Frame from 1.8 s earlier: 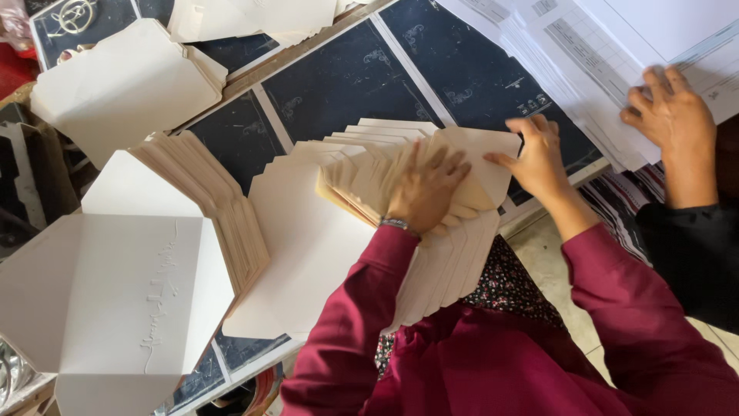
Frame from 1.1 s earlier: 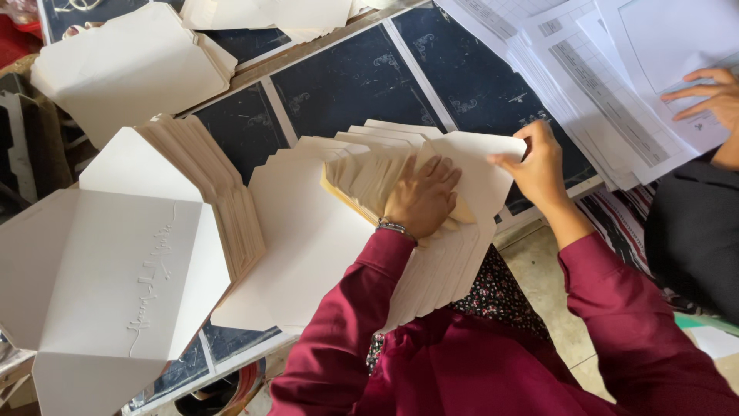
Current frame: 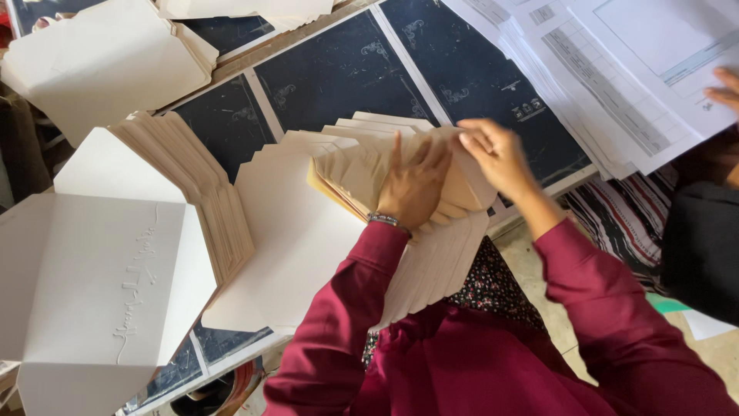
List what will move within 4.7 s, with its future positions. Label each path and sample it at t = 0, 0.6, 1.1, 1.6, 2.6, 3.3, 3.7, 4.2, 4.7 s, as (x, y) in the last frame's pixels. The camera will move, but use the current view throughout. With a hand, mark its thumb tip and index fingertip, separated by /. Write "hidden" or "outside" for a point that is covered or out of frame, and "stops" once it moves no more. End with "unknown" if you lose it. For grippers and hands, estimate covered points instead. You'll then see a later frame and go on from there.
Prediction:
left hand: (438, 182)/(455, 154) (462, 189)/(462, 177) (454, 196)/(451, 171) (454, 194)/(449, 173) (431, 178)/(442, 160) (450, 190)/(453, 180) (449, 196)/(453, 172) (420, 182)/(419, 147) (451, 185)/(464, 173)
right hand: (461, 141)/(455, 128) (482, 162)/(502, 141) (487, 158)/(505, 141) (471, 134)/(438, 126) (467, 147)/(466, 112) (484, 168)/(506, 143) (503, 119)/(465, 123) (444, 163)/(432, 128) (472, 158)/(491, 127)

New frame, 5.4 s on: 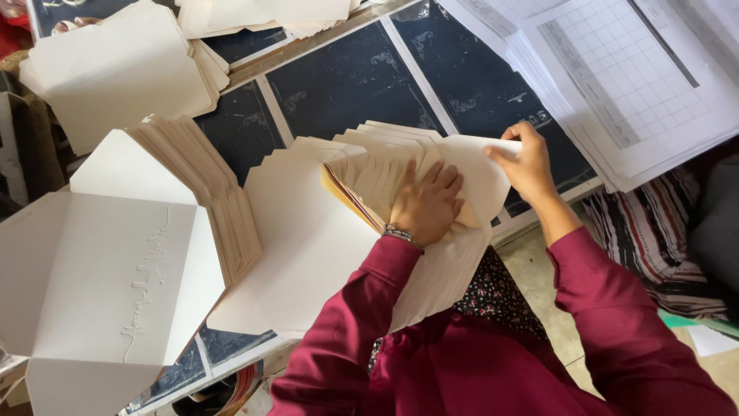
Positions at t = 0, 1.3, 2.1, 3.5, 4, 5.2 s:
stack of cream envelope blanks: (367, 225) (378, 228) (396, 217) (415, 208) (417, 215) (406, 207)
left hand: (465, 205)/(462, 184) (317, 218)/(309, 197) (359, 164)/(339, 147) (341, 253)/(292, 227) (333, 255)/(290, 230) (315, 249)/(298, 247)
right hand: (484, 160)/(504, 146) (520, 152)/(484, 162) (451, 204)/(476, 178) (469, 219)/(483, 166) (467, 219)/(479, 167) (489, 178)/(491, 151)

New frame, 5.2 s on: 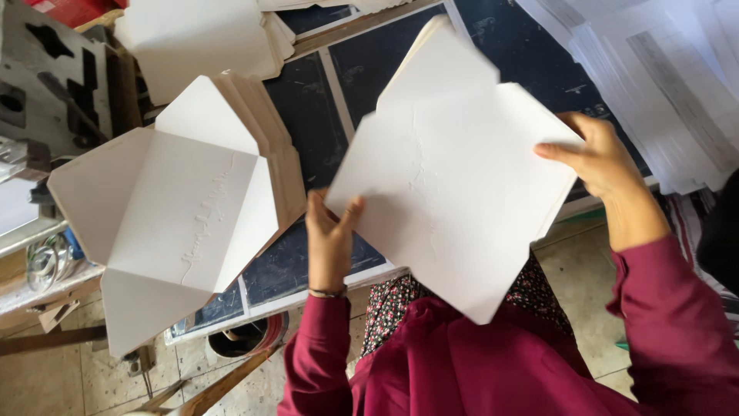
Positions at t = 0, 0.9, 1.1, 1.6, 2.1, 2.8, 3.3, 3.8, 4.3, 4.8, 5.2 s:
stack of cream envelope blanks: (450, 179) (466, 196) (463, 194) (459, 198) (459, 195) (459, 190) (455, 197) (448, 203) (452, 195) (450, 203) (444, 202)
left hand: (361, 205)/(344, 203) (408, 194)/(381, 173) (494, 205)/(496, 163) (493, 208)/(493, 169) (493, 208)/(495, 169) (448, 171)/(454, 150) (491, 201)/(505, 183) (481, 203)/(495, 171) (450, 175)/(454, 137) (491, 192)/(509, 182) (478, 203)/(492, 176)
right hand: (537, 161)/(541, 136) (523, 178)/(558, 149) (522, 178)/(556, 149) (527, 178)/(555, 150) (531, 137)/(534, 131) (438, 203)/(457, 156) (523, 172)/(549, 148) (523, 154)/(544, 137) (449, 197)/(463, 149) (518, 172)/(550, 147) (523, 161)/(548, 143)

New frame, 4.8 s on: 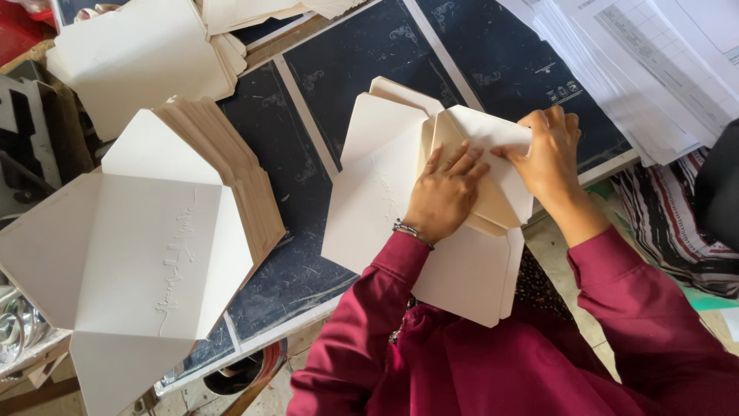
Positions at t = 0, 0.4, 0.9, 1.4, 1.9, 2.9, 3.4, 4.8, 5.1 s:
stack of cream envelope blanks: (433, 202) (426, 203) (420, 203) (420, 204) (417, 208) (415, 207) (415, 209) (408, 210) (402, 216)
left hand: (473, 187)/(490, 174) (461, 201)/(472, 171) (457, 195)/(466, 158) (445, 190)/(454, 156) (477, 194)/(481, 179) (439, 177)/(433, 135) (473, 189)/(487, 175) (430, 179)/(420, 131) (455, 192)/(472, 166)
right hand: (498, 160)/(527, 131) (501, 149)/(524, 128) (481, 143)/(467, 116) (450, 160)/(447, 134) (504, 157)/(523, 136) (425, 184)/(436, 136) (494, 157)/(521, 126) (425, 199)/(433, 147) (471, 161)/(480, 130)

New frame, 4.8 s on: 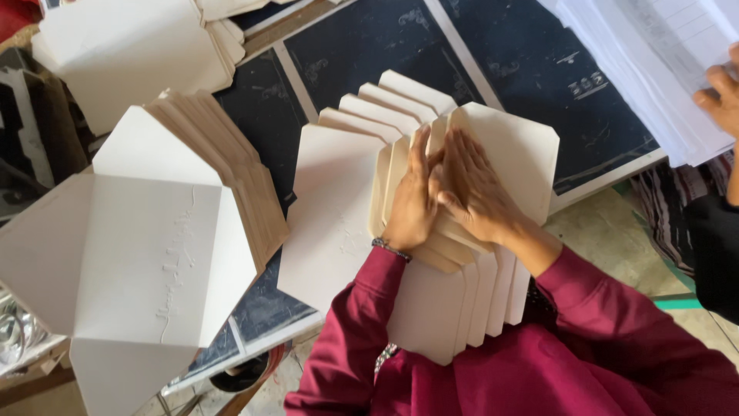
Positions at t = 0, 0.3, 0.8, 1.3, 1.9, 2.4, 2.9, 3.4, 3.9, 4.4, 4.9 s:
stack of cream envelope blanks: (418, 217) (411, 221) (410, 223) (409, 225) (405, 225) (405, 225) (405, 226) (411, 225) (504, 198) (511, 182) (449, 195)
batch of creased cream envelope blanks: hidden hidden hidden hidden hidden hidden hidden hidden (405, 216) (430, 203) (111, 254)
left hand: (442, 186)/(432, 135) (467, 197)/(486, 170) (486, 206)/(488, 190) (473, 205)/(470, 160) (473, 201)/(496, 175) (495, 206)/(491, 194) (479, 211)/(472, 165) (428, 197)/(434, 157) (499, 209)/(454, 184) (512, 186)/(484, 180) outside
right hand: (436, 206)/(445, 150) (484, 164)/(496, 131) (511, 166)/(540, 137) (507, 136)/(491, 118) (493, 152)/(508, 126) (513, 161)/(540, 141) (505, 135)/(495, 120) (490, 153)/(468, 131) (515, 165)/(508, 172) (516, 165)/(510, 171) (505, 162)/(498, 168)

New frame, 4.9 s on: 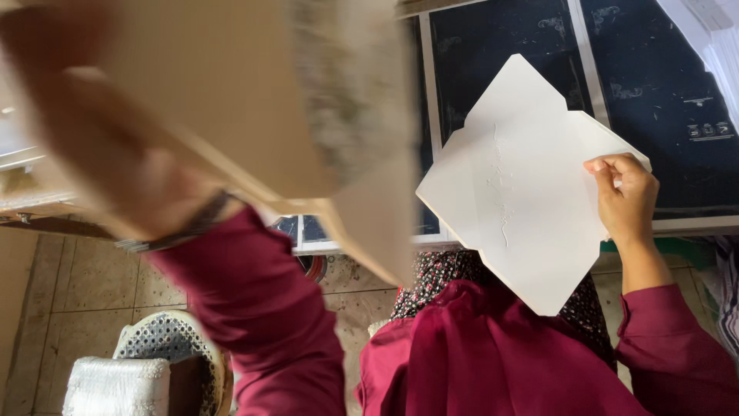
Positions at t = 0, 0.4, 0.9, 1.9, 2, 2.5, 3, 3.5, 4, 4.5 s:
stack of cream envelope blanks: (531, 185) (527, 186) (529, 188) (526, 178) (528, 176) (520, 186) (513, 185) (513, 180) (510, 184) (504, 186)
batch of creased cream envelope blanks: (260, 110) (274, 128) (267, 131) stops
left hand: (111, 69)/(125, 54) (326, 153)/(320, 143) (491, 163)/(507, 123) (567, 199)/(579, 163) (558, 185)/(571, 155) (551, 190)/(583, 171) (556, 195)/(570, 179) (553, 185)/(573, 157) (550, 184)/(581, 167) (556, 194)/(570, 174)
right hand: (601, 169)/(590, 174) (593, 172)/(589, 176) (618, 173)/(653, 154) (625, 129)/(596, 113) (600, 142)/(586, 118) (585, 158)/(612, 137) (605, 179)/(644, 162) (608, 140)/(594, 126) (589, 159)/(610, 144) (607, 166)/(646, 157)

